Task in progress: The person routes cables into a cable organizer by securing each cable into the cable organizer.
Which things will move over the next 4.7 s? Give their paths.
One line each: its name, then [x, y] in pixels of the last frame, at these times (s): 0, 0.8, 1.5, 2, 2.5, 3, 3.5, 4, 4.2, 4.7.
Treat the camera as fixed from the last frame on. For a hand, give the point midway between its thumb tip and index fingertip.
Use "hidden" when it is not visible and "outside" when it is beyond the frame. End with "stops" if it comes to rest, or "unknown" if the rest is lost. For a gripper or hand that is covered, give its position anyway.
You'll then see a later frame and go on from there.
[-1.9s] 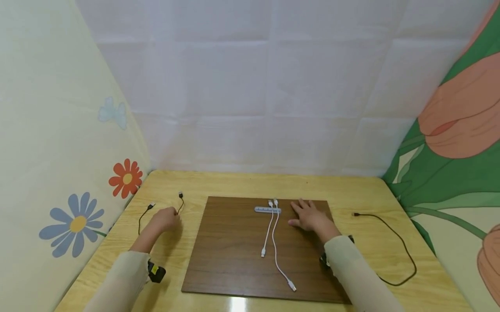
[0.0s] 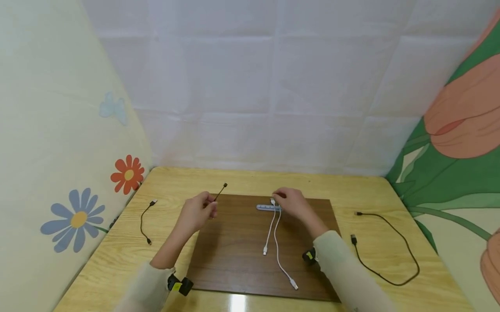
short black USB cable: [216, 197] [245, 203] [254, 212] [259, 216] [263, 220] stops
left hand: [217, 205] [245, 213] [251, 224] [256, 233] [259, 241] [258, 247] [261, 248] stops
right hand: [275, 197] [258, 193] [261, 194] [266, 196] [268, 198] [270, 201] stops

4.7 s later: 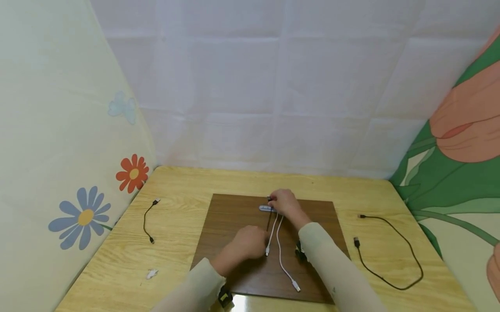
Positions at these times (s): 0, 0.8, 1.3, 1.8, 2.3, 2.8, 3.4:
right hand: [272, 205] [273, 206] [272, 205] [274, 205] [274, 204] [278, 202] [300, 211]

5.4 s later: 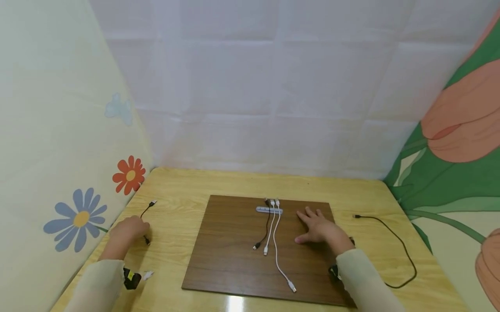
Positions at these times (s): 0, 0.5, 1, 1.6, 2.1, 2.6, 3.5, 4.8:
short black USB cable: [141, 218] [143, 217] [145, 217] [153, 198] [178, 195] [195, 197] [227, 208] [249, 211]
left hand: [142, 233] [143, 232] [142, 223] [155, 200] [177, 198] [195, 200] [228, 212] [250, 216]

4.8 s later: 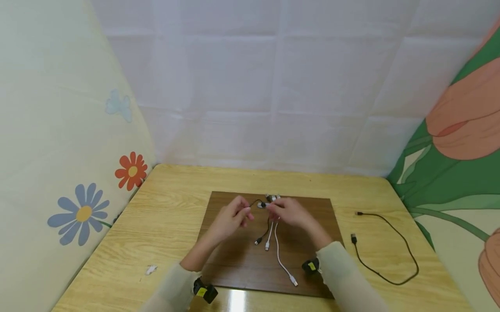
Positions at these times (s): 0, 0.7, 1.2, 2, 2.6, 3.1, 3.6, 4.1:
short black USB cable: [250, 206] [263, 218] stops
left hand: [251, 212] [258, 227] [257, 228] [258, 236] [256, 237] [258, 238] stops
right hand: [269, 211] [269, 204] stops

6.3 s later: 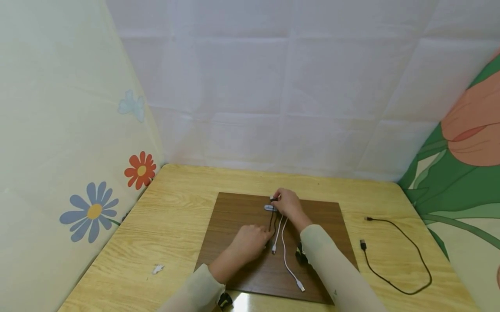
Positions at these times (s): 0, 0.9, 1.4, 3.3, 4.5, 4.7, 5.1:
long black USB cable: [428, 270] [428, 270] [428, 270] [428, 270] [428, 270] [421, 266] [392, 275]
left hand: [268, 241] [260, 242] [236, 251] stops
right hand: [275, 203] [283, 199] [301, 208] [365, 249] [368, 248] [363, 240] [354, 229]

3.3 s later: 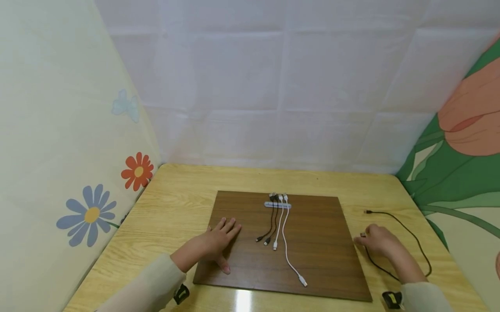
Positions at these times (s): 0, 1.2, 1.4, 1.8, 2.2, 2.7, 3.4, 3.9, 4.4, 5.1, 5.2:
long black USB cable: [428, 261] [429, 261] [422, 257] [395, 267] [378, 254] [351, 260] [320, 257] [296, 255] [283, 249] [262, 203] [251, 194]
right hand: [366, 243] [369, 241] [364, 234] [355, 223] [338, 217] [313, 217] [289, 216] [281, 201] [293, 175] [319, 146] [321, 147]

